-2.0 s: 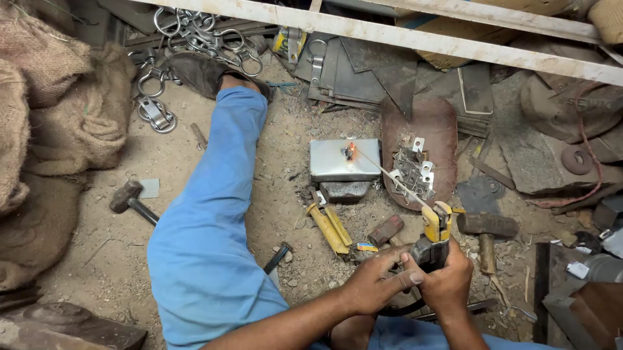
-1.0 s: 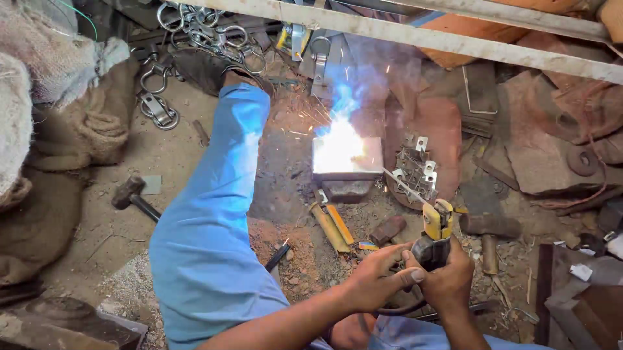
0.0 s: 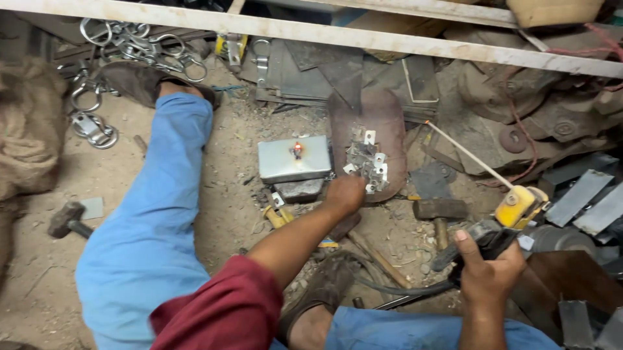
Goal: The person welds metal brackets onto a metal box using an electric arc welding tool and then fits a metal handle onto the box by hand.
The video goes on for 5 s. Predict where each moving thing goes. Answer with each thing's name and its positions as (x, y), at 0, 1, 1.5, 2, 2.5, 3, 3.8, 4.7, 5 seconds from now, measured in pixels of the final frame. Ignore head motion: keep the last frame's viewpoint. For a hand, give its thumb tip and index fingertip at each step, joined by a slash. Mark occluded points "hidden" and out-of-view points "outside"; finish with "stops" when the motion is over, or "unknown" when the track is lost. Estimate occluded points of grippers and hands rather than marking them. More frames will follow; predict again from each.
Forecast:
yellow and black welding electrode holder with rod: (504, 226) (502, 229) (450, 228) (426, 234) (425, 234) (422, 233) (416, 237) (408, 243) (404, 245)
small metal bracket with a hole: hidden (359, 181) (277, 199) (277, 194) (291, 203) (280, 196) (282, 186) stops
left hand: (360, 190)/(358, 189) (365, 181)/(367, 181) (275, 200)/(280, 198) (272, 189)/(279, 188) (284, 201)/(286, 193) (276, 192)/(278, 189) (280, 188)/(281, 184) stops
right hand: (460, 232)/(477, 230) (457, 233)/(475, 228) (410, 239)/(432, 231) (391, 245)/(411, 237) (390, 247)/(410, 236) (388, 244)/(408, 235) (383, 249)/(404, 235) (376, 257)/(394, 248) (373, 259)/(393, 242)

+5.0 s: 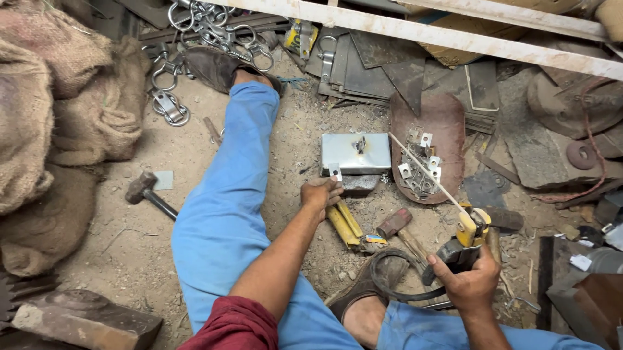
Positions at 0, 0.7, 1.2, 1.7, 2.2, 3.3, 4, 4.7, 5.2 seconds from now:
yellow and black welding electrode holder with rod: (466, 246) (455, 214) (421, 193) (408, 187) (406, 186) (407, 184) (415, 187) (408, 188) (409, 185)
right hand: (432, 256)/(453, 242) (426, 240)/(448, 226) (394, 220)/(417, 198) (386, 214)/(407, 193) (386, 214)/(408, 191) (385, 211)/(406, 192) (392, 212)/(413, 193) (385, 215)/(405, 196) (389, 209)/(407, 199)

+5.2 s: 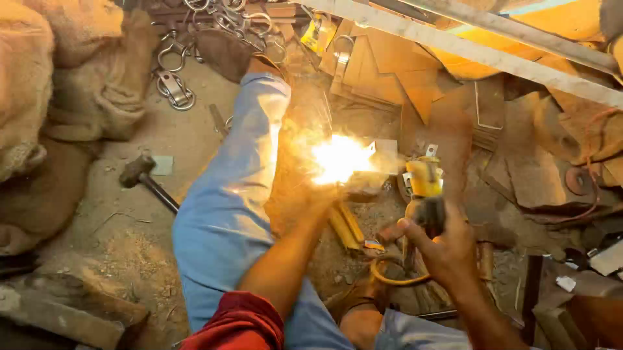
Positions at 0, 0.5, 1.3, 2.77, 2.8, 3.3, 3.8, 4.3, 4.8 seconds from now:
yellow and black welding electrode holder with rod: (426, 198) (455, 247) (436, 249) (444, 249) (444, 249) (426, 247) (361, 241) stops
left hand: (337, 178)/(336, 176) (360, 235)/(372, 227) (432, 285)/(413, 281) (431, 288)/(415, 276) (432, 289)/(416, 276) (426, 274)/(417, 287) (368, 258)/(387, 241) (364, 254)/(381, 242) (364, 256)/(379, 243)
right hand: (404, 221)/(421, 212) (425, 260)/(445, 254) (409, 258)/(425, 255) (415, 257)/(433, 250) (416, 257)/(434, 251) (404, 264)/(431, 235) (358, 273)/(371, 218) (359, 268)/(367, 213) (362, 263)/(368, 215)

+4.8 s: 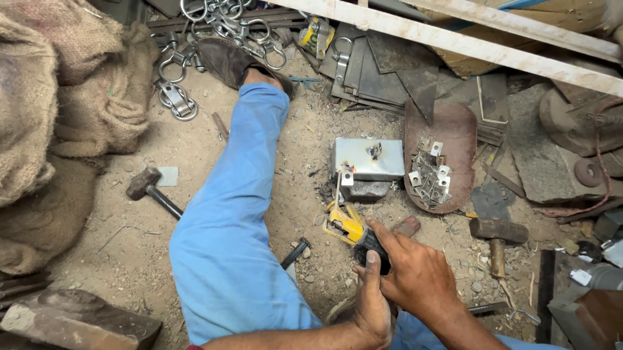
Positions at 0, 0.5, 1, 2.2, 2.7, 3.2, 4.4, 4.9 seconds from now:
yellow and black welding electrode holder with rod: (361, 237) (359, 234) (361, 233) (365, 233) (365, 231) (390, 240) (596, 276) (591, 267)
left hand: (367, 253)/(383, 239) (367, 251)/(383, 239) (369, 252)/(388, 246) (374, 253)/(387, 238) (375, 249)/(389, 237) (402, 259)/(410, 251) (430, 202)/(426, 191) (450, 158)/(445, 149)
right hand: (365, 260)/(370, 213) (363, 260)/(370, 211) (366, 264)/(372, 212) (384, 259)/(374, 210) (376, 256)/(376, 208) (377, 266)/(403, 221) (552, 283)/(573, 290) (554, 274)/(576, 269)

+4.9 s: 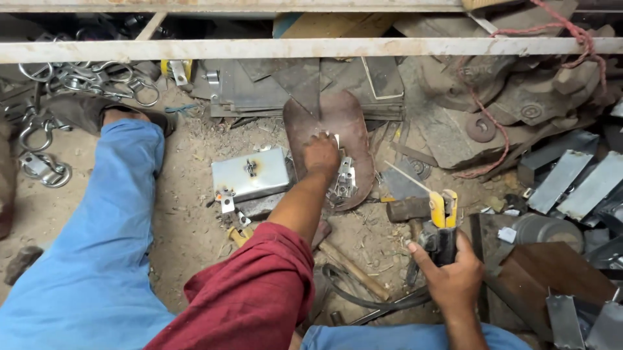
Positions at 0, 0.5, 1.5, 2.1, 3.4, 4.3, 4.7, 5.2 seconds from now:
yellow and black welding electrode holder with rod: (444, 228) (445, 228) (424, 232) (417, 232) (411, 238) (406, 239) (375, 219) (329, 199)
small metal bracket with a hole: hidden hidden (218, 119) (242, 148) (269, 154) (275, 155) stops
left hand: (338, 149)/(333, 141) (327, 180)/(334, 169) (222, 128)/(218, 122) (243, 151)/(245, 152) (272, 146)/(270, 144) (267, 149)/(268, 144) (270, 150)/(264, 145) (270, 150)/(263, 144)
right hand: (413, 245)/(435, 234) (412, 244)/(435, 235) (393, 249)/(416, 241) (387, 251)/(410, 239) (381, 257)/(402, 248) (377, 258)/(396, 254) (346, 242)/(366, 226) (303, 220)/(324, 206)

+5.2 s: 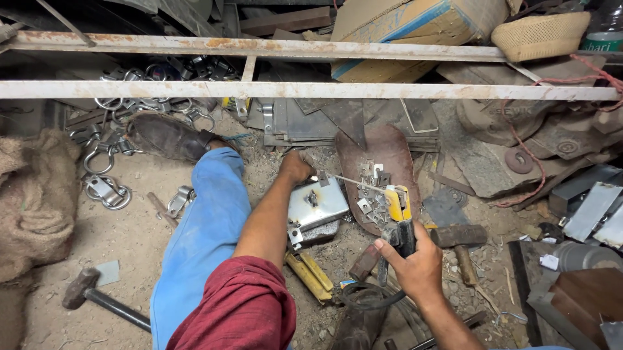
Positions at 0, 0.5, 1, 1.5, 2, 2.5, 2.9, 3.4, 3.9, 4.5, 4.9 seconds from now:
left hand: (317, 173)/(311, 168) (317, 173)/(310, 167) (317, 174)/(310, 166) (318, 173)/(310, 165) (317, 172)/(310, 165) (317, 173)/(310, 165) (318, 173)/(309, 165) (318, 173)/(308, 166) (317, 172)/(308, 165) (319, 166)/(314, 158) (317, 163)/(316, 153)
right hand: (377, 242)/(394, 229) (376, 245)/(392, 234) (373, 243)/(390, 232) (372, 244)/(389, 232) (379, 244)/(396, 236) (370, 245)/(386, 235) (371, 248)/(387, 230) (370, 246)/(385, 234) (370, 247)/(384, 238) (369, 244)/(385, 232) (369, 246)/(385, 230)

